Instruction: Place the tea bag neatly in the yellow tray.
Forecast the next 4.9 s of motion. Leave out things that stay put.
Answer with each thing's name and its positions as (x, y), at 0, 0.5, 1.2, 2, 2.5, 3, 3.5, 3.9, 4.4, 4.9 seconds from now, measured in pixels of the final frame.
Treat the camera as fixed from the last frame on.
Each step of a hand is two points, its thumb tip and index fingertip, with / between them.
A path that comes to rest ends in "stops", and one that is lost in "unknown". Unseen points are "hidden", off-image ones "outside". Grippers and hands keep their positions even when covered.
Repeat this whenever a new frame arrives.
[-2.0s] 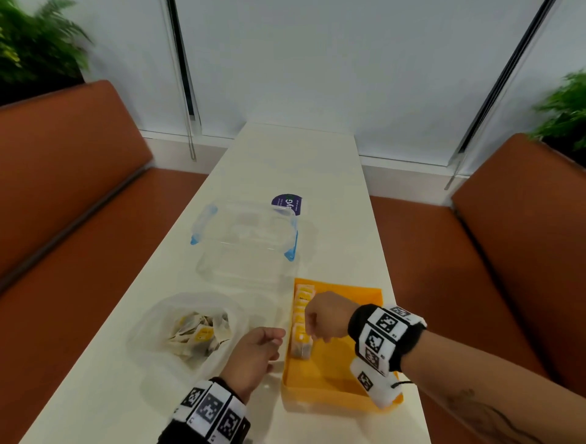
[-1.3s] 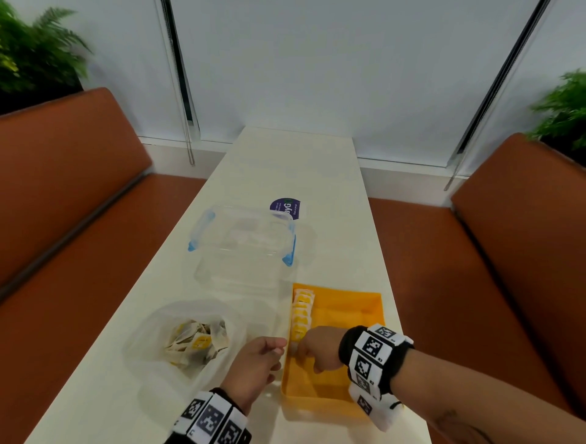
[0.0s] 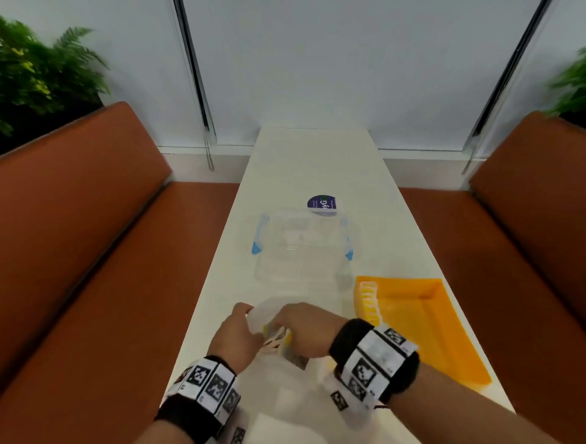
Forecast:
translucent white plastic bag: (279, 341) (274, 324) (296, 338) stops
bunch of tea bags: hidden hidden (317, 290) (392, 303) (353, 319) (355, 337) (363, 326) (365, 315) (344, 314) (349, 321)
yellow-tagged tea bag: hidden hidden hidden hidden (403, 333) (373, 338) (378, 338) (383, 338) (390, 338) hidden
yellow-tagged tea bag: hidden hidden hidden hidden hidden hidden hidden (376, 326) (404, 314) (379, 350)
left hand: (268, 333)/(256, 313) (244, 325)/(251, 308) (302, 286)/(285, 262) (384, 288)/(400, 289) (348, 303)/(360, 303) (356, 328)/(362, 320) (359, 311)/(369, 309) (364, 307)/(375, 308) (345, 309)/(350, 308) (349, 318)/(357, 315)
right hand: (292, 340)/(273, 330) (275, 346)/(267, 335) (306, 293)/(303, 278) (403, 274)/(391, 281) (409, 325)/(405, 324) (377, 324)/(386, 329) (386, 339)/(373, 320) (379, 331)/(397, 324) (405, 303)/(394, 303) (383, 334)/(388, 339)

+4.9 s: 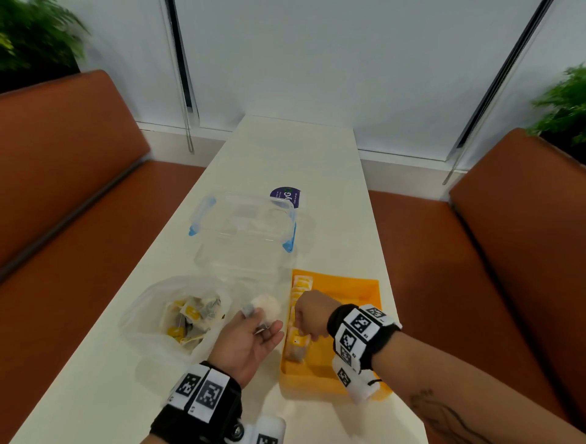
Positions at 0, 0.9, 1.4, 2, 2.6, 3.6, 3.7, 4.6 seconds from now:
bunch of tea bags: (262, 311) (286, 325) (273, 334) hidden hidden hidden hidden hidden
yellow-tagged tea bag: hidden hidden (310, 299) (299, 356) (297, 359) hidden hidden hidden
yellow-tagged tea bag: hidden hidden hidden (269, 327) (286, 329) (298, 359) (297, 361) (290, 361)
left hand: (264, 309)/(271, 306) (283, 306)/(296, 320) (277, 300)/(280, 323) (267, 336)/(278, 327) (281, 323)/(297, 322) (266, 329)/(280, 330) (266, 330)/(279, 331) (261, 344)/(273, 345)
right hand: (304, 330)/(308, 335) (311, 303)/(286, 289) (311, 298)/(316, 294) (298, 344)/(304, 345) (297, 317)/(287, 305) (297, 355)/(304, 350) (294, 355)/(303, 352) (310, 363)/(294, 368)

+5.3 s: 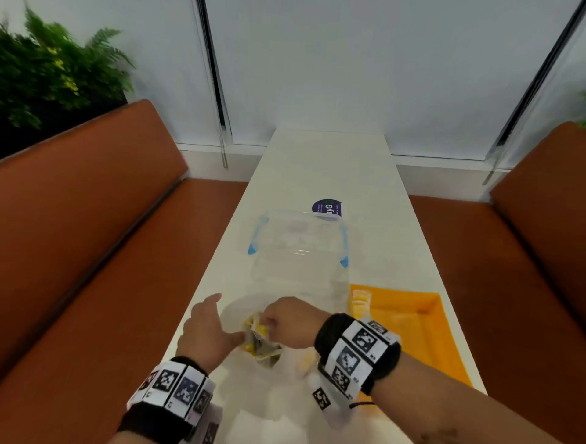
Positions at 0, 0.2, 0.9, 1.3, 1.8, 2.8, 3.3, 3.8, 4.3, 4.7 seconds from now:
translucent white plastic bag: (261, 339) (257, 325) (259, 332) (260, 337) (249, 339) stops
bunch of tea bags: hidden hidden hidden (262, 329) (324, 304) (376, 332) (366, 343) (333, 327) (327, 330) (331, 336)
yellow-tagged tea bag: hidden hidden hidden hidden hidden hidden hidden (357, 332) (387, 336) (373, 377)
left hand: (248, 333)/(221, 295) (229, 339)/(232, 313) (225, 336)/(242, 312) (230, 338)/(232, 301) (287, 267)/(337, 281) (371, 321)/(376, 326) (390, 345)/(387, 326) (346, 317)/(347, 312) (336, 318)/(338, 317) (340, 325)/(344, 326)
right hand: (269, 334)/(279, 341) (258, 337)/(264, 330) (260, 342)/(264, 348) (263, 330)/(257, 322) (314, 312)/(313, 296) (387, 310)/(393, 313) (376, 300)/(384, 311) (353, 342)/(361, 310) (395, 327)/(382, 310) (375, 367)/(358, 367)

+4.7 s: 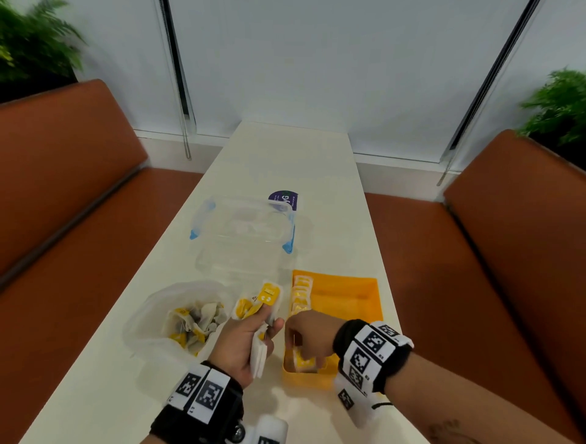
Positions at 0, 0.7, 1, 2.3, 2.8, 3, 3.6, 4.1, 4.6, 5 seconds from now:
bunch of tea bags: (259, 316) (257, 316) (271, 317) (276, 328) (285, 324) (291, 340) (278, 348) (280, 345) (292, 345) (298, 359)
yellow-tagged tea bag: hidden hidden hidden hidden hidden (300, 309) (325, 303) (319, 293) (321, 292) (323, 290)
left hand: (269, 305)/(273, 305) (267, 306)/(273, 305) (283, 307)/(289, 306) (297, 314)/(299, 307) (314, 321)/(313, 309) (318, 326)/(319, 316) (301, 311)/(295, 320) (283, 293)/(300, 318) (305, 309)/(303, 307) (323, 327)/(315, 316)
right hand: (306, 347)/(290, 348) (312, 364)/(309, 361) (313, 318)/(315, 320) (332, 277)/(327, 276) (297, 287)/(291, 281) (297, 302)/(292, 297) (333, 284)/(329, 289) (331, 279)/(328, 277) (300, 294)/(307, 301) (312, 328)/(314, 324)

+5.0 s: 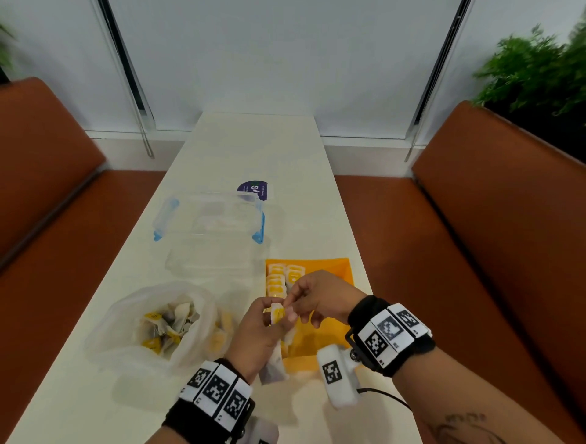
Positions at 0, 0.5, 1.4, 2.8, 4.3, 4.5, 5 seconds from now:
bunch of tea bags: (274, 346) (261, 355) hidden hidden hidden hidden hidden
yellow-tagged tea bag: (278, 314) (270, 320) (297, 290) hidden hidden hidden hidden
yellow-tagged tea bag: hidden hidden (256, 351) (287, 298) (296, 291) stops
left hand: (295, 312)/(287, 303) (250, 286)/(284, 305) (258, 295)/(273, 304) (287, 287)/(290, 295) (274, 316)/(272, 303) (275, 321)/(274, 307) (271, 315)/(272, 302)
right hand: (284, 315)/(286, 310) (269, 327)/(259, 307) (302, 284)/(298, 280) (290, 282)/(283, 282) (307, 291)/(319, 287) (302, 296)/(303, 290) (301, 275)/(307, 280)

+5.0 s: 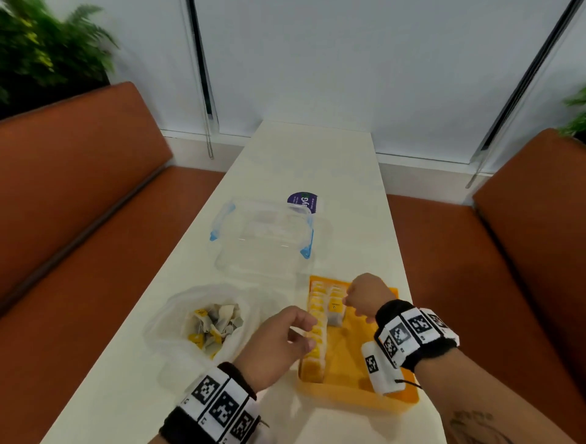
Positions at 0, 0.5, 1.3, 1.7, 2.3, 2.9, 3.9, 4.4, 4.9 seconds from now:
translucent white plastic bag: (203, 330) (205, 331) (197, 323) (199, 324) (196, 329) (194, 324) stops
bunch of tea bags: hidden hidden hidden hidden hidden (200, 303) (325, 303) (318, 309) (300, 314)
yellow-tagged tea bag: hidden hidden hidden hidden hidden hidden hidden (341, 297) (348, 318)
left hand: (314, 337)/(318, 325) (186, 325)/(179, 304) (163, 326)/(176, 312) (164, 327)/(176, 314) (160, 330)/(172, 317) (167, 319)/(170, 293) (337, 288)/(335, 276) (324, 283)/(336, 283) (305, 290)/(313, 289)
right hand: (346, 299)/(351, 304) (211, 316)/(202, 320) (208, 332)/(211, 335) (196, 337)/(199, 344) (189, 330)/(188, 343) (189, 313)/(185, 306) (346, 285)/(347, 297) (372, 287)/(350, 280) (346, 309)/(350, 302)

